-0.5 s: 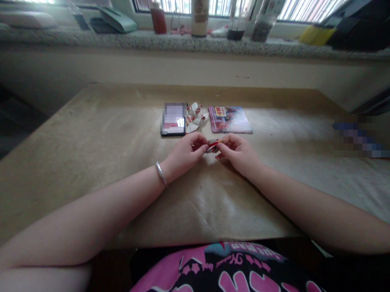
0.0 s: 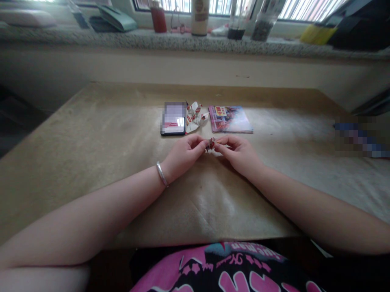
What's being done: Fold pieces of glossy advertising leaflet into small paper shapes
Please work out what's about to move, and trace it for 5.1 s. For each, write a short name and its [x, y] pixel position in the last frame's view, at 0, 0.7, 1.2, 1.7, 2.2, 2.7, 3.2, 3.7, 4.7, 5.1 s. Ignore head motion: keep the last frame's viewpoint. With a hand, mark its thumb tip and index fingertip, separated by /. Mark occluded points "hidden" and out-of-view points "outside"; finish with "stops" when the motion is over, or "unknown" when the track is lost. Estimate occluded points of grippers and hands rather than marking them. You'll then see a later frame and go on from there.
left hand: [212, 142]/[208, 149] [207, 142]/[201, 145] [208, 143]/[201, 144] [215, 141]/[205, 145] [215, 144]/[206, 147] [215, 141]/[206, 144] [213, 143]/[206, 148] [210, 141]/[202, 147] stops
right hand: [212, 144]/[215, 148] [216, 140]/[224, 144] [211, 145]/[217, 146] [216, 140]/[222, 144] [216, 140]/[218, 143] [212, 141]/[214, 144] [216, 143]/[217, 146] [216, 142]/[220, 146] [218, 138]/[220, 141] [219, 138]/[219, 141]

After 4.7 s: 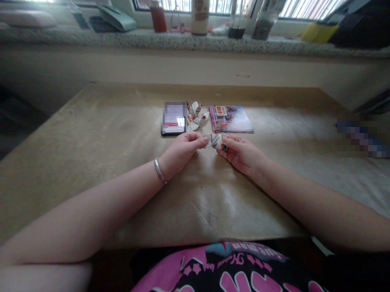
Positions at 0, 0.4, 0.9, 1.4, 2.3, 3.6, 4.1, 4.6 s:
small folded leaflet paper shape: [215, 141] [217, 141] [214, 139] [216, 142] [215, 141] [216, 137] [206, 141] [206, 145]
left hand: [213, 140]/[202, 147] [214, 140]/[203, 148] [208, 136]/[202, 143] [215, 141]/[204, 148] [213, 139]/[203, 147] [216, 155]/[214, 157] [205, 144]/[205, 138] [204, 148]/[203, 144]
right hand: [219, 138]/[220, 140] [220, 137]/[220, 140] [219, 135]/[221, 139] [217, 136]/[218, 138] [217, 132]/[219, 139] [218, 132]/[222, 136] [211, 140]/[211, 142] [210, 144]/[214, 146]

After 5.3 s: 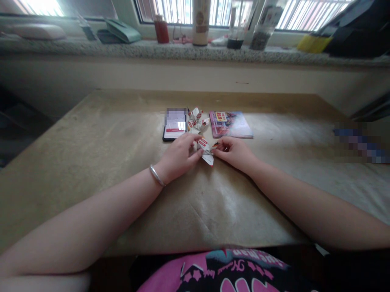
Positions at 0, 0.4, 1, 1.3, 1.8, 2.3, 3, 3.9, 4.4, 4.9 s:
small folded leaflet paper shape: [206, 150] [202, 139] [202, 121] [200, 121] stops
square glossy leaflet sheet: [231, 124] [231, 124] [231, 124] [231, 124] [231, 124] [231, 124] [231, 124] [231, 123] [230, 123] [224, 148]
left hand: [202, 151]/[202, 141] [192, 143]/[188, 140] [193, 144]/[191, 142] [194, 145]/[193, 144] [194, 148]/[195, 148] [196, 149]/[199, 150] [198, 150]/[200, 151] [198, 150]/[201, 151] [197, 150]/[200, 151] [199, 153]/[204, 153]
right hand: [212, 152]/[216, 152] [209, 141]/[214, 143] [207, 123]/[209, 126] [204, 123]/[207, 125] [212, 124]/[211, 124] [233, 138]/[230, 129] [236, 135]/[231, 135] [241, 134]/[242, 135] [242, 138]/[241, 139] [240, 157]/[237, 161]

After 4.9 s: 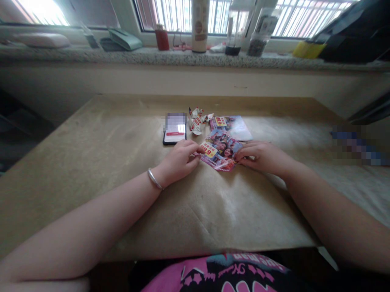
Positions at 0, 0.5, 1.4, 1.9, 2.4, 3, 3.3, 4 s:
square glossy leaflet sheet: [223, 152] [216, 165] [226, 173] [222, 171] stops
left hand: [198, 157]/[204, 156] [201, 165]/[209, 159] [203, 173]/[214, 169] [207, 170]/[214, 163] [207, 170]/[213, 170] [206, 169]/[211, 168] stops
right hand: [239, 160]/[236, 164] [239, 168]/[237, 172] [240, 163]/[244, 166] [227, 156]/[229, 159] [223, 155]/[225, 157] [222, 154]/[224, 158] stops

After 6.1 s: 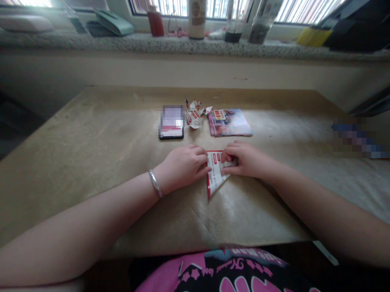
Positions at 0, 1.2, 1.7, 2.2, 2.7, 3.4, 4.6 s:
square glossy leaflet sheet: [218, 169] [220, 167] [221, 166] [221, 167] [221, 166] [222, 166] [213, 147]
left hand: [211, 169]/[206, 165] [210, 172]/[205, 166] [210, 174]/[205, 166] [210, 174]/[205, 166] [211, 175]/[205, 166] [211, 174]/[206, 166] [207, 161]/[214, 155]
right hand: [222, 172]/[226, 164] [229, 170]/[234, 161] [235, 164]/[245, 157] [240, 159]/[253, 153] [244, 153]/[258, 151] [248, 146]/[255, 147] [217, 158]/[215, 157]

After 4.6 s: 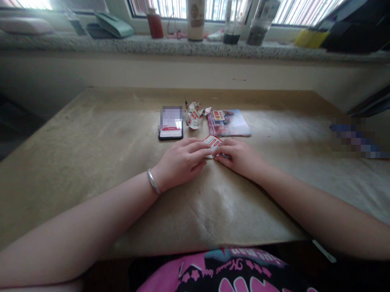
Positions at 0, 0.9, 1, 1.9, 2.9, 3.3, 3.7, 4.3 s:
square glossy leaflet sheet: [211, 148] [208, 148] [208, 148] [208, 149] stops
left hand: [206, 161]/[213, 155] [201, 163]/[207, 160] [201, 163]/[211, 160] [198, 164]/[204, 165] [176, 166]/[185, 169] [174, 167]/[181, 172] [169, 166]/[174, 174] [192, 161]/[194, 153]

